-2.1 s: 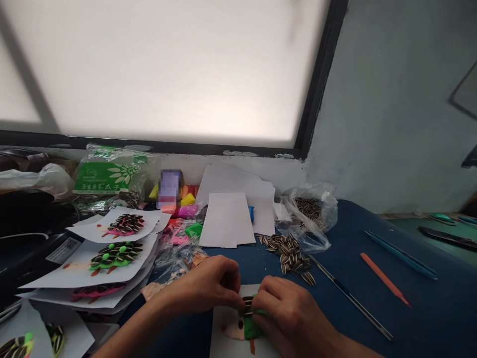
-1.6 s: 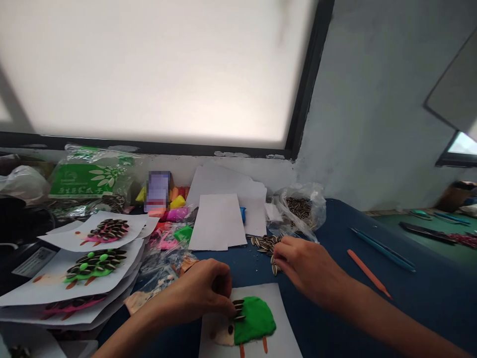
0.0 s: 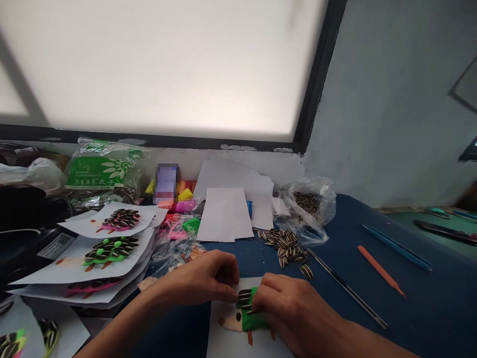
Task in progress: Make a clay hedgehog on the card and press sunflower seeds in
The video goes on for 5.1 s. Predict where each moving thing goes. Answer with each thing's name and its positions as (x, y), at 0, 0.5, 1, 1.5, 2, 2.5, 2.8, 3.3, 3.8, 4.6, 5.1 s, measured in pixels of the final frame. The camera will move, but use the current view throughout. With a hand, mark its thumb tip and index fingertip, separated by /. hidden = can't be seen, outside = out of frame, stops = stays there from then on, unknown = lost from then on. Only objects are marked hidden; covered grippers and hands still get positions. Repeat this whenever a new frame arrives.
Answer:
white card with green clay hedgehog: (246, 318) (246, 319) (245, 319) (246, 319) (252, 315) (256, 315) stops
left hand: (235, 300)/(234, 289) (240, 308)/(234, 289) (243, 312)/(235, 288) (246, 314)/(235, 289) (238, 303)/(234, 289) (230, 287)/(234, 289) stops
right hand: (267, 312)/(261, 322) (259, 305)/(260, 319) (246, 314)/(256, 315) (241, 314)/(253, 314) (271, 286)/(273, 302) (314, 268)/(318, 275) (311, 268)/(309, 274) (298, 258)/(288, 262) (283, 250)/(278, 253) (287, 247)/(278, 249) (283, 263)/(279, 266)

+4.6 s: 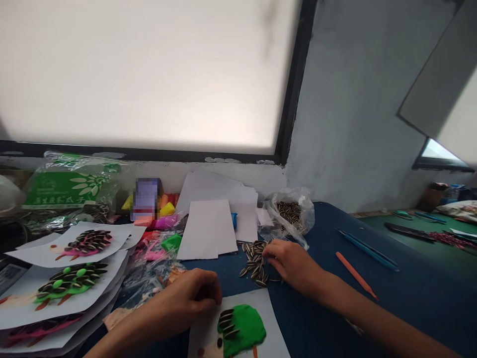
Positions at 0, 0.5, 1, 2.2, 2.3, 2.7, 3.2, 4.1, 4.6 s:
striped sunflower seed: hidden (259, 274) (242, 306) (229, 338) stops
striped sunflower seed: hidden hidden hidden hidden hidden hidden hidden (252, 276) (245, 292)
left hand: (213, 306)/(217, 309) (212, 305)/(217, 309) (201, 318)/(215, 311) (224, 343)/(216, 309) (224, 344)/(216, 308) (224, 342)/(216, 309) (218, 321)/(215, 310) (209, 310)/(216, 310) (199, 324)/(216, 312)
right hand: (270, 258)/(261, 261) (266, 275)/(262, 279) (248, 299)/(243, 307) (234, 337)/(234, 350) (234, 337)/(234, 350) (228, 345)/(236, 348) (259, 272)/(258, 283) (257, 274)/(252, 278) (252, 289)/(248, 297)

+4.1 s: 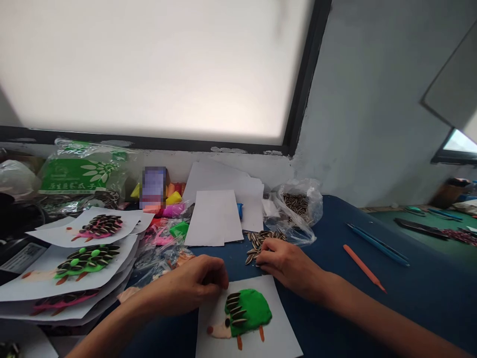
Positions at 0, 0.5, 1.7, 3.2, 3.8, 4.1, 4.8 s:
white card with green clay hedgehog: (244, 317) (244, 319) (241, 320) (244, 315) (247, 286) stops
striped sunflower seed: (258, 265) (252, 279) (236, 328) (240, 329) hidden hidden hidden
left hand: (217, 294)/(224, 295) (208, 306)/(224, 296) (227, 327)/(224, 293) (219, 272)/(224, 274) (214, 291)/(220, 289) (212, 286)/(216, 286) (228, 253)/(242, 251)
right hand: (263, 263)/(258, 266) (260, 276)/(255, 284) (235, 329)/(241, 334) (270, 265)/(269, 277) (277, 255)/(271, 261) (262, 256)/(257, 257) (272, 243)/(266, 245)

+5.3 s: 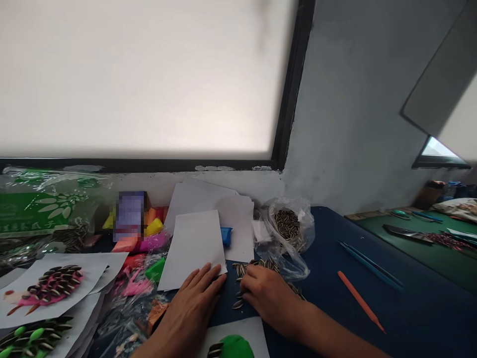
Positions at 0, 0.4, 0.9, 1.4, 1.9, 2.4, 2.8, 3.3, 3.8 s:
white card with green clay hedgehog: (233, 345) (233, 345) (233, 345) (233, 345) (233, 345) (233, 345) (233, 345) (233, 345) outside
striped sunflower seed: hidden hidden hidden hidden hidden hidden (239, 279) (231, 328) (224, 332)
left hand: (214, 292)/(227, 276) (214, 292)/(226, 275) (212, 292)/(221, 293) (212, 292)/(220, 296) (212, 290)/(221, 296) (212, 289)/(222, 295) (213, 289)/(222, 293) (210, 294)/(221, 298) (204, 320)/(218, 328)
right hand: (245, 294)/(242, 296) (260, 273)/(254, 273) (261, 272)/(256, 275) (258, 279)/(249, 277) (256, 282)/(250, 284) (253, 280)/(247, 284) (246, 285)/(241, 294) (236, 326)/(231, 336) (231, 326)/(221, 339)

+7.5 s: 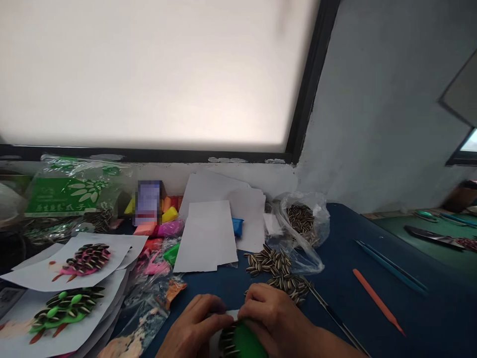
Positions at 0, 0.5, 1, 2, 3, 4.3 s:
striped sunflower seed: hidden hidden (249, 292) (255, 281) (239, 303) (234, 305)
right hand: (246, 318)/(237, 325) (247, 310)/(238, 317) (257, 287)/(253, 289) (258, 282)/(250, 285) (249, 301)/(243, 311) (241, 298)/(242, 312)

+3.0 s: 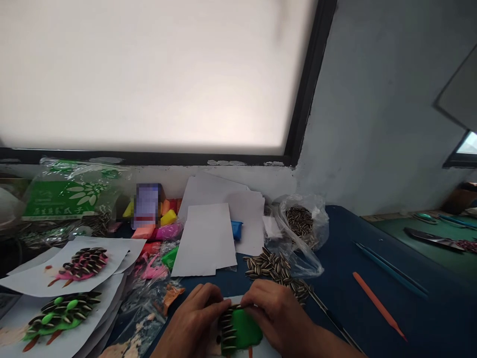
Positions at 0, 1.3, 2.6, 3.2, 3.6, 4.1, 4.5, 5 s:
striped sunflower seed: hidden hidden (259, 271) (245, 298) (236, 308) stops
right hand: (248, 306)/(241, 316) (239, 302)/(241, 317) (262, 270)/(257, 279) (248, 295)/(243, 305) (243, 301)/(238, 310) (243, 297)/(240, 310) stops

